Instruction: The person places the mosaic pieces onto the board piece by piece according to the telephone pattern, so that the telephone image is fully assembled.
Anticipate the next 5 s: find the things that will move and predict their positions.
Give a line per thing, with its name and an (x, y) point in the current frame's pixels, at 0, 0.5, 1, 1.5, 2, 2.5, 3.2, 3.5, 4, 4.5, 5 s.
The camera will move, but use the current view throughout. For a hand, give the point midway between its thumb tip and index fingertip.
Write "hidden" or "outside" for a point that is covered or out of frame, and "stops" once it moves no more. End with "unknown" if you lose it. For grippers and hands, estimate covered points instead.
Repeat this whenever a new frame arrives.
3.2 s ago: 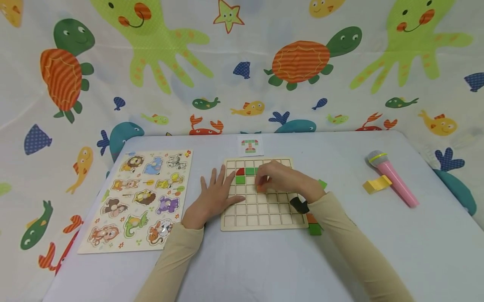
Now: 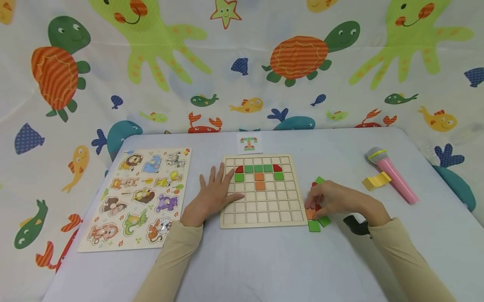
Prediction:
orange square tile: (311, 214) (313, 210) (313, 206) (301, 187) (270, 184) (262, 194) stops
right hand: (307, 217) (310, 212) (307, 210) (295, 192) (266, 187) (256, 194) (254, 197) (254, 197) (255, 196) (255, 198) (266, 194)

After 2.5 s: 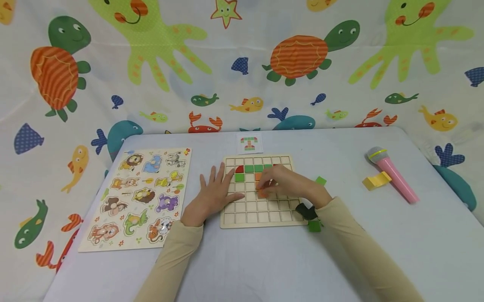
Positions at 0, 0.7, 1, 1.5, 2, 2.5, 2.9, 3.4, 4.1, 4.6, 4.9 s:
red quarter-circle tile: (316, 185) (316, 185) (316, 185) (316, 185) (316, 185) (316, 185) (316, 185) (317, 188) (315, 188) (311, 186) (306, 182)
right hand: (256, 194) (254, 196) (254, 197) (255, 196) (256, 198) (266, 193) (302, 190) (310, 191) (309, 192) (305, 193) (300, 189)

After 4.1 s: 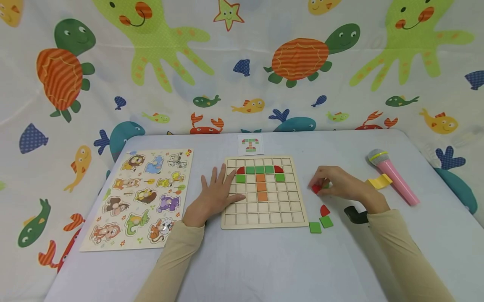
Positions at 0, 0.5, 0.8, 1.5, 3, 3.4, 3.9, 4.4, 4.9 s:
red quarter-circle tile: (316, 189) (312, 187) (307, 183) (289, 183) (272, 197) stops
right hand: (310, 193) (306, 194) (301, 190) (284, 189) (266, 197) (266, 197) (265, 196) (265, 196) (294, 186)

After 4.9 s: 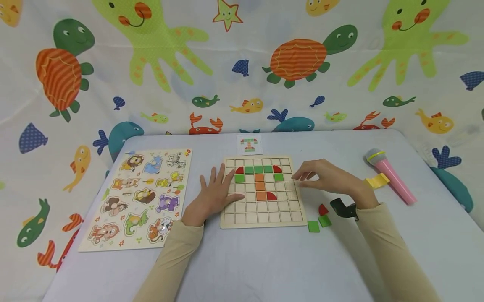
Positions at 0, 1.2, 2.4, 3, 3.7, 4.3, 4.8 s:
red quarter-circle tile: (323, 210) (323, 205) (274, 183) (250, 196) stops
right hand: (292, 185) (316, 209) (271, 188) (245, 197) stops

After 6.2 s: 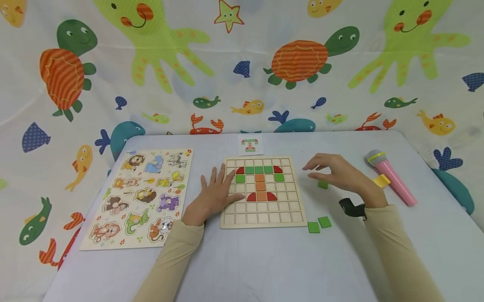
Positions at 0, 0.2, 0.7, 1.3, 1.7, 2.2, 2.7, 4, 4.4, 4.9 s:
green square tile: (323, 184) (323, 184) (322, 182) (321, 183) (321, 184) (321, 184) (322, 185) (257, 194) (252, 205) (252, 207)
right hand: (302, 175) (314, 177) (320, 183) (318, 183) (317, 184) (317, 186) (317, 187) (253, 196) (244, 205) (245, 207)

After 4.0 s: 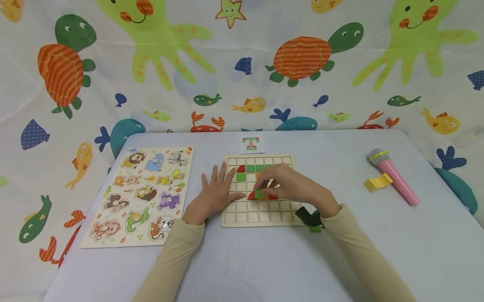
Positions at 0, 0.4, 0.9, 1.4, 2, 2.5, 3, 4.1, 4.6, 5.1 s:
green square tile: (258, 194) (252, 205) stops
green square tile: (315, 228) (315, 228) (315, 228) (315, 228) (315, 228) (315, 228) (315, 228) (314, 225) (314, 223) (306, 216)
right hand: (254, 196) (245, 205) (245, 207) (245, 206) (245, 207) (261, 207) (303, 220) (310, 228) (311, 227) (303, 219)

